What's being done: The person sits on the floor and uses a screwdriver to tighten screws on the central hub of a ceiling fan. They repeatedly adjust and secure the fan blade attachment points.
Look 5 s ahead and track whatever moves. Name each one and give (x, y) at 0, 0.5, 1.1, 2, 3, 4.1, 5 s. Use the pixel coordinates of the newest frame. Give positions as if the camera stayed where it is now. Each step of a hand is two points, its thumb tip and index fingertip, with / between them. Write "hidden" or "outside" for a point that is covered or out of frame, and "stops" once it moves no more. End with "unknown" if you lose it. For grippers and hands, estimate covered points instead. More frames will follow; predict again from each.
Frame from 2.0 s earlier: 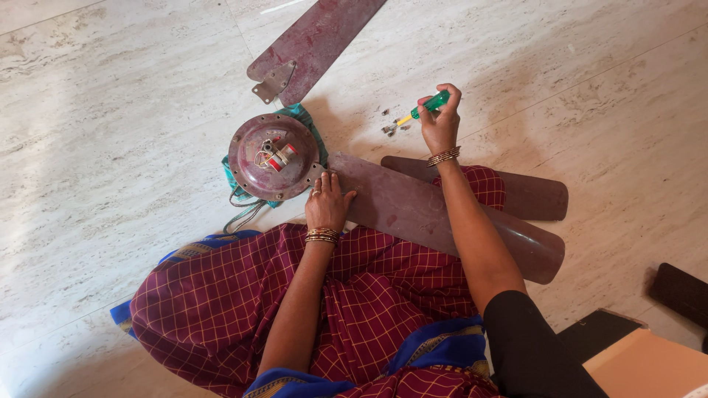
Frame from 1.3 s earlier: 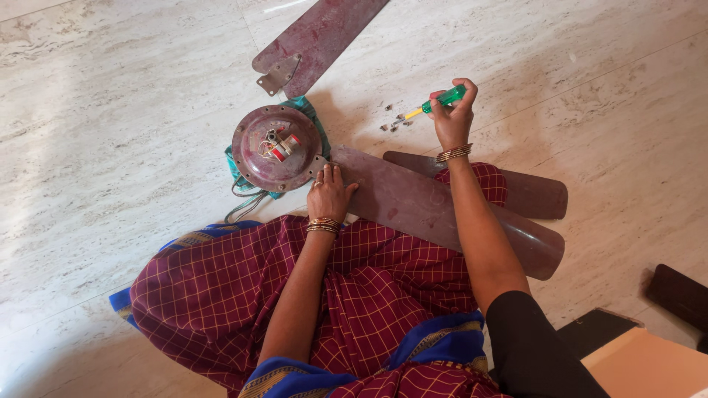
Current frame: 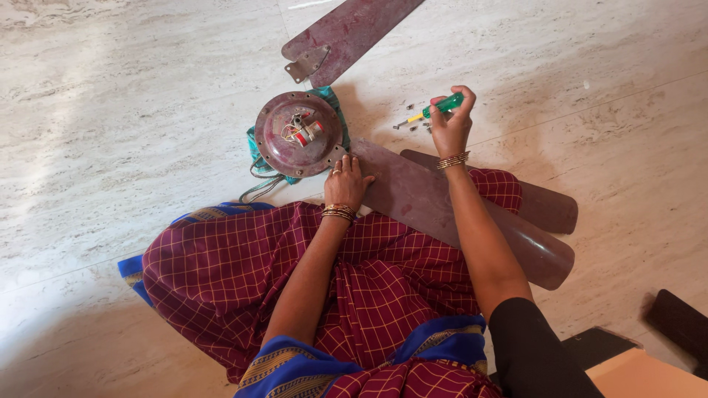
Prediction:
green-handled screwdriver: (435, 109) (393, 113) (379, 83) (421, 79) (422, 157) stops
maroon fan blade: (447, 208) (440, 208) (451, 211) (445, 207) (447, 205) (465, 211) (468, 212)
small dark screw: (396, 127) (351, 131) (349, 96) (376, 96) hidden (342, 147) (342, 148)
right hand: (432, 106)/(454, 89) (397, 109)/(422, 86) (379, 81)/(400, 63) (424, 73)/(449, 61) (412, 128)/(414, 129) (345, 144)/(340, 140) (342, 146)/(339, 143)

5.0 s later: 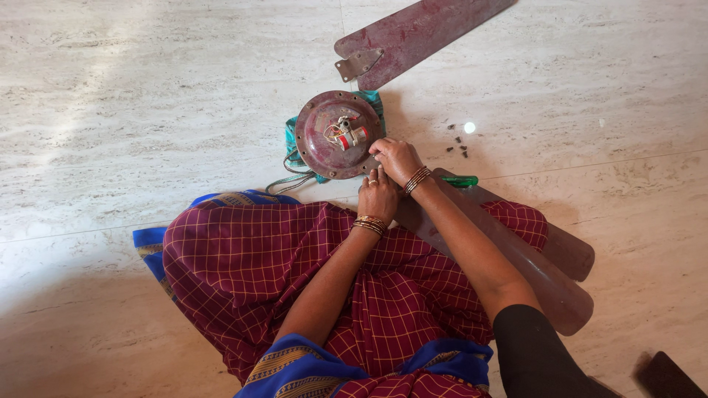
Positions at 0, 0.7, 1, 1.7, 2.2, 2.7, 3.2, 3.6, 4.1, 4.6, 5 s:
left hand: (403, 189)/(385, 174) (392, 188)/(383, 178) (392, 187)/(385, 178) (389, 187)/(383, 182) (389, 186)/(383, 178) (388, 186)/(383, 178) stops

